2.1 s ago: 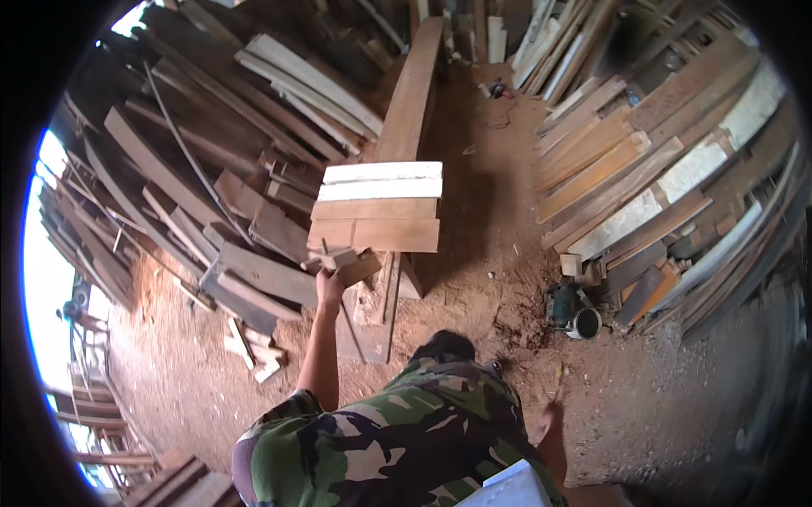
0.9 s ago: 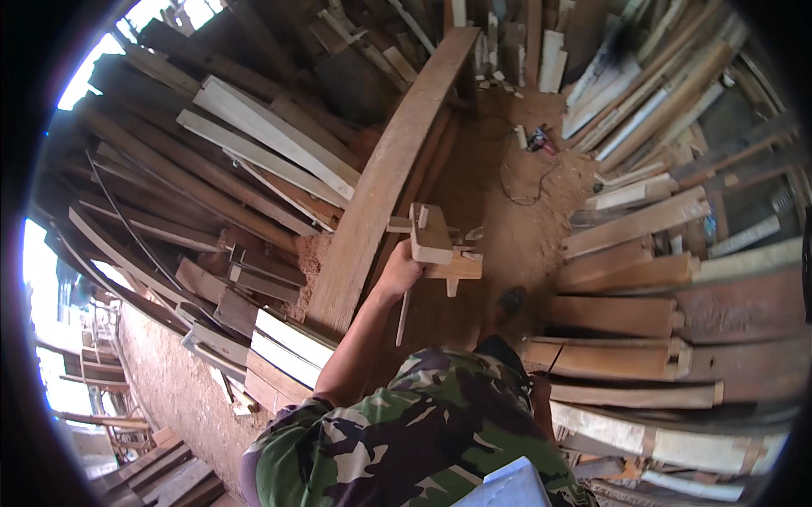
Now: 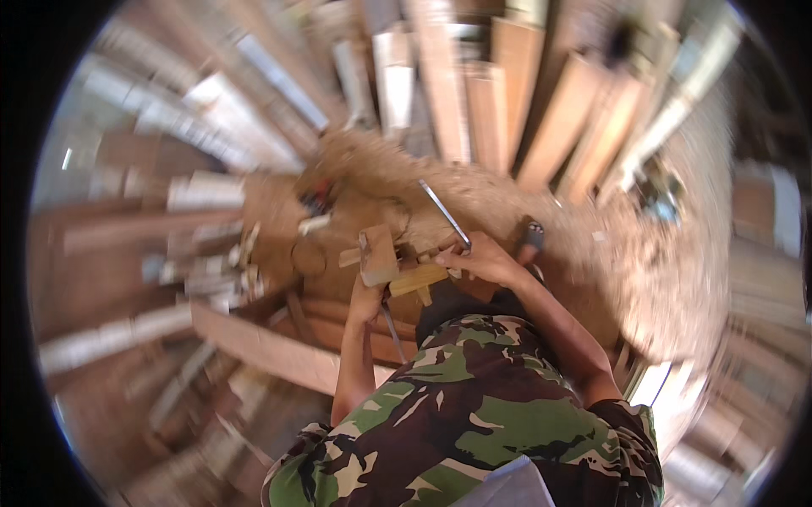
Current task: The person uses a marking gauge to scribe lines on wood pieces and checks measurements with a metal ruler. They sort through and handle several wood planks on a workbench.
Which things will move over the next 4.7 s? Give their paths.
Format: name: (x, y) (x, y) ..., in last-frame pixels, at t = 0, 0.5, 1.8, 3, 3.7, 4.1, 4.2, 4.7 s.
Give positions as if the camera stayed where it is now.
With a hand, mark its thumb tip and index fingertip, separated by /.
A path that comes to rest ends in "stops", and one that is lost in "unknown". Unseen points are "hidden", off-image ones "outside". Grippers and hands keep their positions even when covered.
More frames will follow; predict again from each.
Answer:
large wooden marking gauge with long beam: (377, 256) (519, 306) (529, 394) (562, 406) (498, 444) (474, 445) (470, 443) (463, 439)
small wooden marking gauge: (419, 278) (497, 347) (511, 418) (511, 418) hidden hidden hidden hidden
metal try square ruler with dark handle: (450, 221) (561, 372) (518, 444) (484, 450) (531, 457) (522, 458) (520, 456) (515, 455)
left hand: (389, 274)/(391, 271) (508, 327)/(517, 316) (516, 408)/(552, 396) (561, 400)/(564, 398) (502, 438)/(510, 441) (482, 444)/(498, 456) (477, 442)/(497, 457) (435, 453)/(478, 439)
right hand: (439, 265)/(444, 258) (514, 379)/(524, 370) (504, 435)/(514, 437) (477, 444)/(475, 443) (507, 456)/(522, 435) (482, 455)/(507, 426) (478, 452)/(503, 424) (477, 446)/(497, 424)

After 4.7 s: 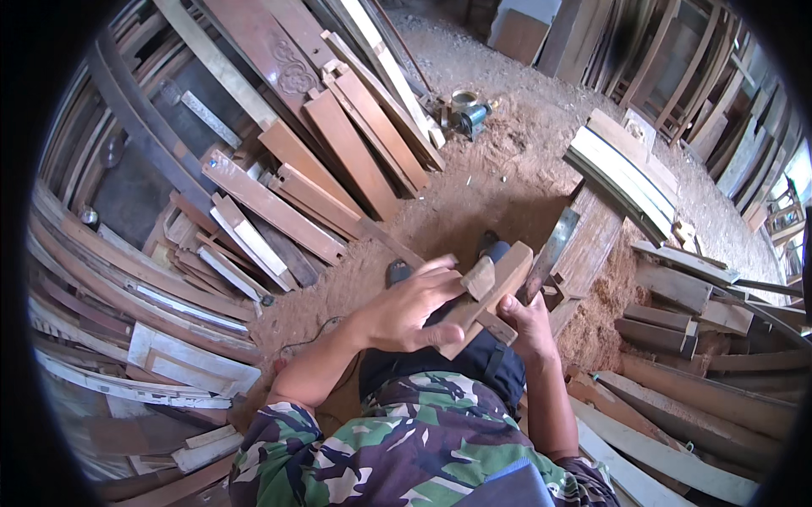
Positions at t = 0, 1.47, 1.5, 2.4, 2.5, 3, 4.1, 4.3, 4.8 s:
large wooden marking gauge with long beam: (481, 304) (332, 266) (332, 265) (368, 280) (369, 270) (394, 261) (362, 266) (373, 266) (505, 288)
metal try square ruler with dark handle: (549, 256) (546, 262) (551, 263) (562, 257) (551, 246) (463, 261) (581, 264) (580, 264) (561, 324)
left hand: (465, 339)/(479, 277) (309, 263)/(334, 245) (308, 263)/(336, 245) (329, 274)/(349, 233) (335, 269)/(349, 229) (361, 264)/(374, 229) (327, 261)/(366, 226) (333, 266)/(367, 224) (457, 333)/(437, 233)
right hand: (502, 293)/(502, 272) (515, 287)/(512, 276) (517, 288)/(514, 278) (534, 287)/(535, 272) (541, 279)/(549, 256) (501, 278)/(479, 256) (548, 300)/(548, 291) (548, 296)/(542, 289) (542, 291)/(537, 285)

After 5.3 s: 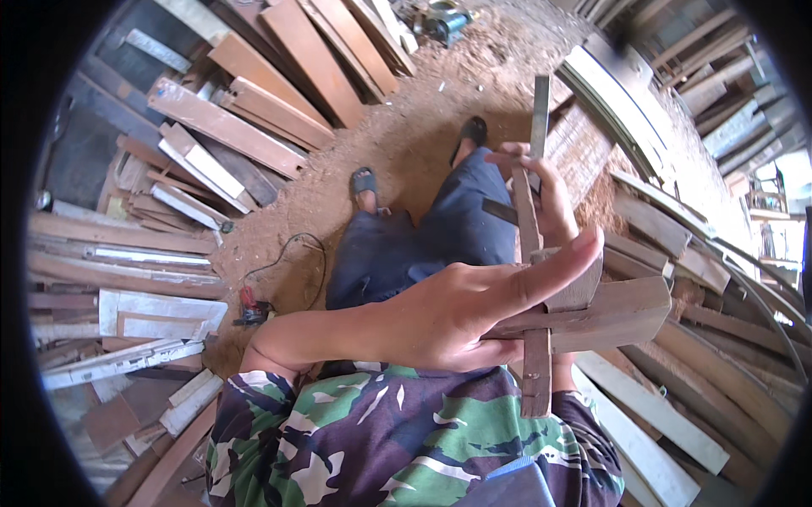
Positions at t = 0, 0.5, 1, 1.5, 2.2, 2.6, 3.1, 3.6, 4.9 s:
large wooden marking gauge with long beam: (546, 319) (538, 322) (536, 289) (525, 280) (505, 282) (418, 154) (331, 150) (339, 159) (434, 229)
metal try square ruler with dark handle: (538, 133) (525, 129) (522, 134) (512, 141) (509, 151) (531, 173) (563, 198) (566, 191) hidden
left hand: (520, 351)/(576, 220) (513, 350)/(580, 237) (497, 294)/(556, 137) (498, 294)/(543, 131) (481, 293)/(522, 159) (357, 172)/(369, 111) (279, 154)/(325, 120) (287, 162)/(327, 124) (383, 248)/(380, 113)
right hand: (530, 167)/(511, 150) (517, 158)/(498, 146) (520, 160)/(506, 155) (512, 162)/(499, 156) (495, 176)/(483, 169) (500, 194)/(490, 185) (523, 200)/(511, 194) (523, 201)/(509, 193) (434, 229)/(433, 211)

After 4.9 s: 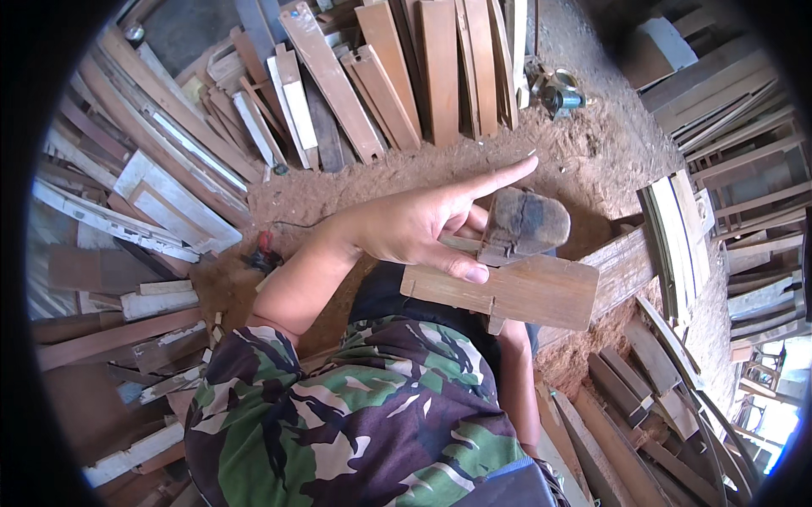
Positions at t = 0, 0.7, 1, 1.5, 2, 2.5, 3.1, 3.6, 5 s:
large wooden marking gauge with long beam: (501, 281) (491, 307) (489, 306) (497, 286) (496, 284) (490, 284) (485, 286) (459, 184) (464, 197)
metal try square ruler with dark handle: hidden (513, 194) (506, 199) (517, 191) (523, 192) (518, 207) (519, 205) (530, 239) (568, 266)
left hand: (486, 281)/(528, 169) (479, 311)/(540, 194) (478, 303)/(543, 201) (487, 286)/(537, 193) (484, 281)/(534, 189) (480, 285)/(529, 192) (478, 288)/(525, 193) (443, 166)/(465, 144) (434, 176)/(468, 158)
right hand: (489, 278)/(494, 263) (513, 267)/(514, 253) (514, 264)/(514, 251) (516, 248)/(513, 238) (515, 247)/(511, 237) (509, 246)/(504, 237) (498, 251)/(492, 245) (499, 251)/(492, 257) (524, 284)/(517, 288)

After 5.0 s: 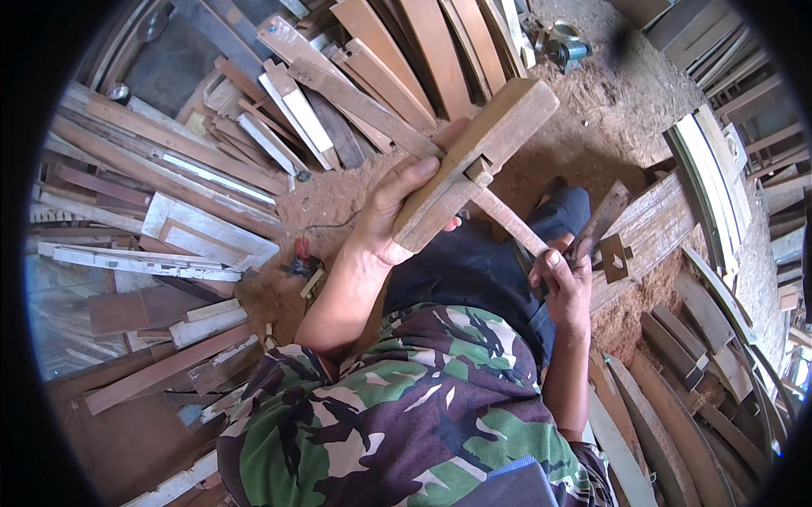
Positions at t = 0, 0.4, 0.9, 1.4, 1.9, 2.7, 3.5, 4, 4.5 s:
large wooden marking gauge with long beam: (467, 170) (448, 166) (508, 221) (511, 230) (517, 234) (473, 202) (466, 177) (475, 178) (599, 172)
metal try square ruler with dark handle: (596, 226) (640, 224) (621, 185) (595, 149) (582, 135) (595, 167) (552, 223) (550, 221) (694, 267)
left hand: (424, 155)/(462, 127) (411, 152)/(464, 135) (476, 202)/(499, 177) (475, 212)/(506, 193) (487, 215)/(512, 189) (452, 240)/(482, 194) (455, 224)/(460, 125) (459, 225)/(475, 138) (580, 169)/(624, 167)
right hand: (552, 252)/(546, 257) (636, 234)/(590, 230) (597, 214)/(557, 219) (566, 220)/(527, 205) (553, 218)/(527, 208) (595, 217)/(593, 212) (598, 252)/(594, 224) (593, 245)/(589, 219) (687, 295)/(687, 282)

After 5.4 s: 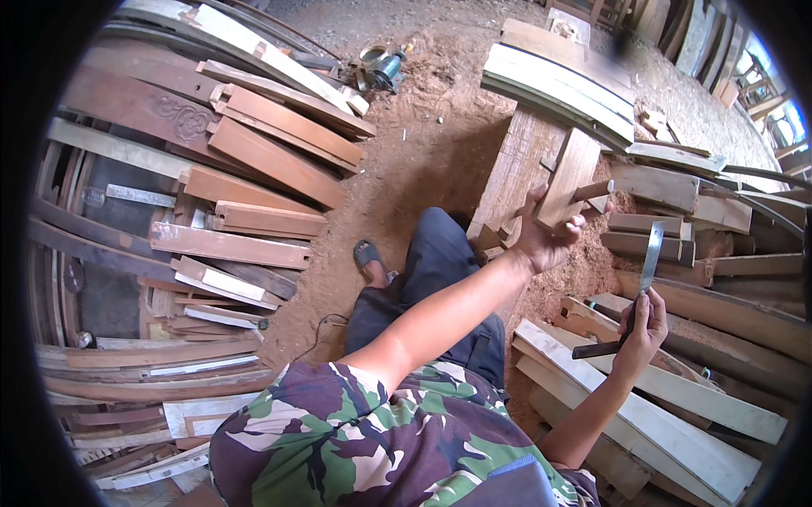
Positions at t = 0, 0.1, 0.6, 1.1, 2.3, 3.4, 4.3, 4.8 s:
large wooden marking gauge with long beam: (567, 184) (570, 185) (539, 175) (460, 198) (552, 178) (562, 181) (512, 174) (503, 149)
metal try square ruler with dark handle: (647, 273) (652, 272) (628, 241) (585, 232) (693, 277) (646, 251) (682, 469) (684, 466)
left hand: (544, 179)/(597, 188) (544, 179)/(596, 189) (526, 218)/(551, 164) (440, 271)/(463, 139) (525, 175)/(579, 185) (542, 222)/(563, 145) (503, 177)/(506, 182) (497, 149)/(495, 154)
right hand: (646, 295)/(642, 285) (649, 296)/(646, 286) (672, 278)/(675, 250) (642, 263)/(641, 229) (693, 313)/(701, 293) (674, 284)/(678, 256) (674, 481)/(684, 478) (675, 482)/(685, 478)

